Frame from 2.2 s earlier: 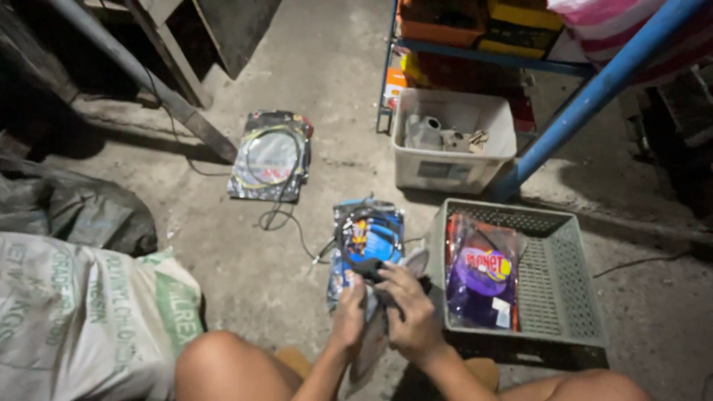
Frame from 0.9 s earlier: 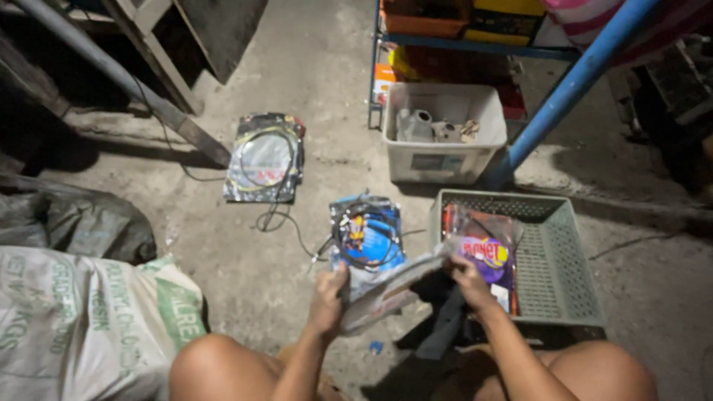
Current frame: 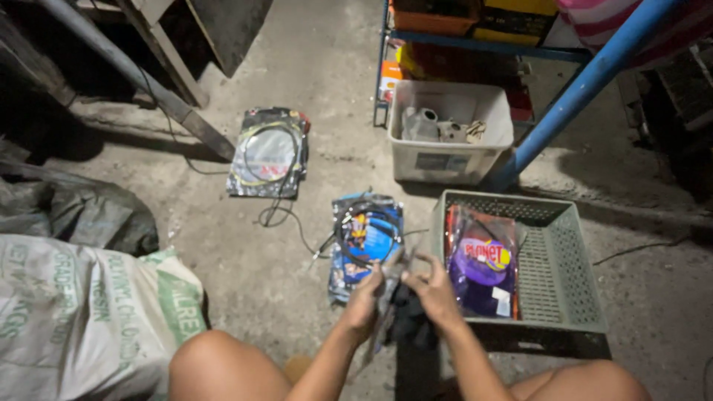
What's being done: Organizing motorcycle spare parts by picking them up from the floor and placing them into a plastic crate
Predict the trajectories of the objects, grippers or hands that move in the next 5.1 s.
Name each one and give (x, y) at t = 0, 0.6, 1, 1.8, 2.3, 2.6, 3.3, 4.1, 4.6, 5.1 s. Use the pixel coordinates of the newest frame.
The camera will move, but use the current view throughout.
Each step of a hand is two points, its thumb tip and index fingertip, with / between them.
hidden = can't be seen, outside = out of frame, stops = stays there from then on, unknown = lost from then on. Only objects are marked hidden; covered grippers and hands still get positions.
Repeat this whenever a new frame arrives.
translucent plastic packet with coiled cable: (384, 306) (401, 280) (386, 281) (397, 279) (384, 287) (386, 292) (391, 288) (402, 284) (385, 328) (392, 325)
black cloth rag: (411, 317) (379, 313) (373, 314) (440, 284) (384, 326) (422, 293) (436, 282) (399, 304) (418, 278) (415, 269)
left hand: (375, 268)/(395, 276) (376, 268)/(381, 241) (366, 260)/(378, 240) (365, 263)/(366, 278) (369, 284)/(369, 274) (358, 277)/(363, 276) (343, 276)/(355, 276) (390, 310)/(405, 293) (390, 307)/(396, 263) (388, 320)/(403, 280)
right hand: (406, 279)/(417, 256) (382, 286)/(383, 266) (370, 295)/(373, 278) (448, 278)/(456, 269) (399, 295)/(390, 273) (418, 285)/(415, 268) (441, 266)/(438, 256) (408, 303)/(400, 284) (453, 262)/(442, 255) (415, 269)/(428, 258)

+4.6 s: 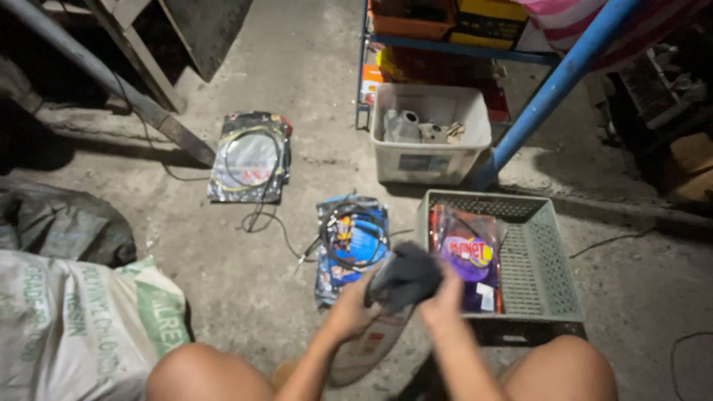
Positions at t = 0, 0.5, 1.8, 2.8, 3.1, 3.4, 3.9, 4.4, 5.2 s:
translucent plastic packet with coiled cable: (373, 329) (380, 325) (353, 270) (394, 319) (385, 318) (413, 316) (378, 332) (382, 316) (380, 281)
black cloth rag: (405, 278) (402, 269) (402, 312) (416, 299) (415, 264) (388, 277) (398, 272) (384, 292) (367, 314)
left hand: (378, 307)/(383, 263) (376, 321)/(391, 280) (383, 307)/(397, 289) (367, 307)/(371, 262) (369, 312)/(377, 303) (374, 313)/(382, 287) (370, 322)/(386, 260) (363, 308)/(374, 265) (345, 280)/(361, 291)
right hand: (439, 261)/(428, 255) (402, 269)/(414, 258) (392, 297)/(393, 296) (412, 314)/(403, 295) (412, 274)/(418, 251) (372, 319)/(380, 279) (391, 270)/(399, 258) (381, 292)/(390, 280) (363, 313)/(366, 293)

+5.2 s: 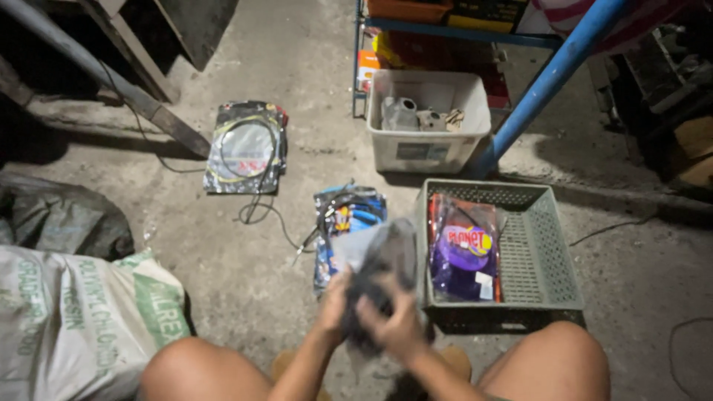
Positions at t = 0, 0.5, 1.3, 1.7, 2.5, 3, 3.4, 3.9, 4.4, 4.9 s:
translucent plastic packet with coiled cable: (379, 273) (386, 285) (383, 299) (409, 268) (396, 288) (404, 328) (411, 325) (405, 309) (425, 295) (421, 304)
black cloth rag: (365, 306) (377, 283) (423, 266) (397, 318) (466, 281) (448, 281) (441, 274) (438, 268) (412, 290) (432, 274)
left hand: (344, 272)/(360, 283) (347, 275)/(357, 270) (354, 279)/(366, 275) (336, 262)/(356, 259) (345, 250)/(336, 249) (383, 290)/(382, 277) (392, 291)/(385, 279) (389, 311)/(380, 297) (399, 298)/(393, 271) (401, 307)/(404, 281)
right hand: (362, 305)/(365, 286) (373, 268)/(379, 250) (415, 258)/(432, 248) (374, 315)/(379, 294) (455, 232)/(470, 239) (429, 249)/(441, 249) (427, 247)/(437, 243) (432, 240)/(442, 239) (406, 264)/(413, 258) (439, 238)/(445, 231)

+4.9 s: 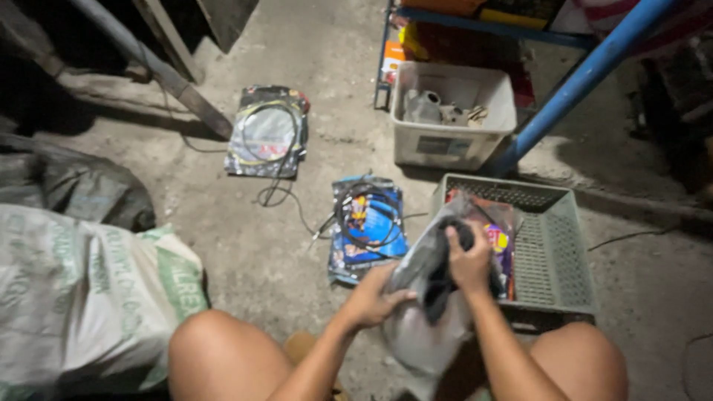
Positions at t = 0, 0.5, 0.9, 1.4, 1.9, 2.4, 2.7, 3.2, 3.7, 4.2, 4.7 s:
translucent plastic packet with coiled cable: (429, 295) (423, 282) (430, 284) (428, 290) (418, 299) (420, 294) (417, 305) (410, 295) (413, 275) (403, 271) (413, 269)
black cloth rag: (441, 267) (441, 282) (436, 288) (429, 288) (427, 282) (441, 250) (433, 266) (439, 254) (452, 242) (448, 216) (451, 216)
left hand: (408, 297)/(413, 272) (400, 294)/(402, 259) (404, 291)/(401, 260) (408, 299)/(403, 265) (399, 295)/(395, 263) (397, 301)/(402, 266) (394, 308)/(401, 271) (399, 316)/(406, 282) (397, 295)/(392, 294) (405, 277)/(398, 279) (402, 263)/(399, 264)
right hand: (451, 232)/(457, 226) (442, 245)/(448, 239) (423, 255)/(428, 249) (415, 265)/(429, 254) (417, 250)/(430, 243) (404, 262)/(409, 250) (424, 235)/(427, 224) (449, 223)/(461, 240) (477, 215)/(453, 197) (468, 191)/(494, 193) (455, 206)/(462, 199)

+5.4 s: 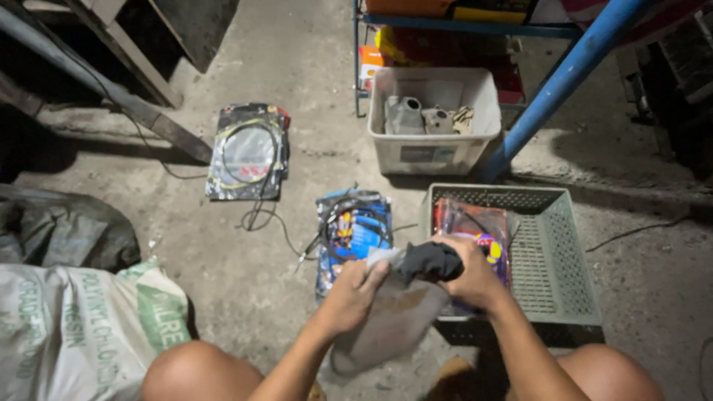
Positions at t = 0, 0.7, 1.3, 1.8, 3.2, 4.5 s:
translucent plastic packet with coiled cable: (387, 312) (379, 292) (375, 263) (399, 295) (397, 290) (387, 283)
black cloth rag: (430, 262) (419, 282) (410, 270) (458, 246) (425, 285) (416, 291)
left hand: (382, 267)/(371, 288) (371, 286)/(379, 274) (346, 261)/(343, 268) (345, 278)/(376, 259) (381, 271)/(388, 263) (358, 264)/(367, 268)
right hand: (434, 279)/(422, 251) (418, 289)/(401, 260) (418, 291)/(411, 253) (449, 261)/(450, 245) (430, 247)/(448, 227) (419, 253)/(432, 236)

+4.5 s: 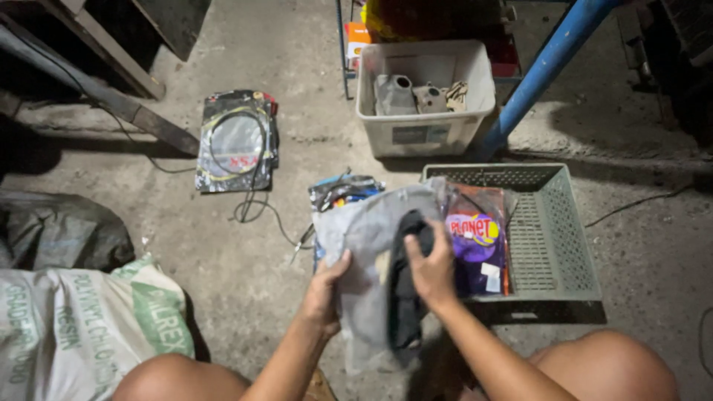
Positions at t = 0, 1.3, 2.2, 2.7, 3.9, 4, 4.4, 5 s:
translucent plastic packet with coiled cable: (379, 273) (388, 280) (394, 272) (373, 283) (381, 285) (387, 277) (387, 270) (390, 305)
black cloth rag: (409, 278) (434, 277) (396, 294) (399, 283) (395, 274) (407, 275) (433, 249) (455, 257)
left hand: (348, 255)/(358, 259) (352, 263)/(360, 251) (347, 256)/(353, 263) (346, 288)/(350, 254) (365, 306)/(384, 289) (372, 307)/(399, 262) (343, 301)/(360, 275) (314, 279)/(356, 246)
right hand: (410, 241)/(423, 222) (436, 232)/(446, 209) (397, 275)/(389, 250) (405, 252)/(405, 224) (407, 255)/(403, 243) (422, 236)/(425, 220) (452, 224)/(461, 209) (447, 223)/(452, 216)

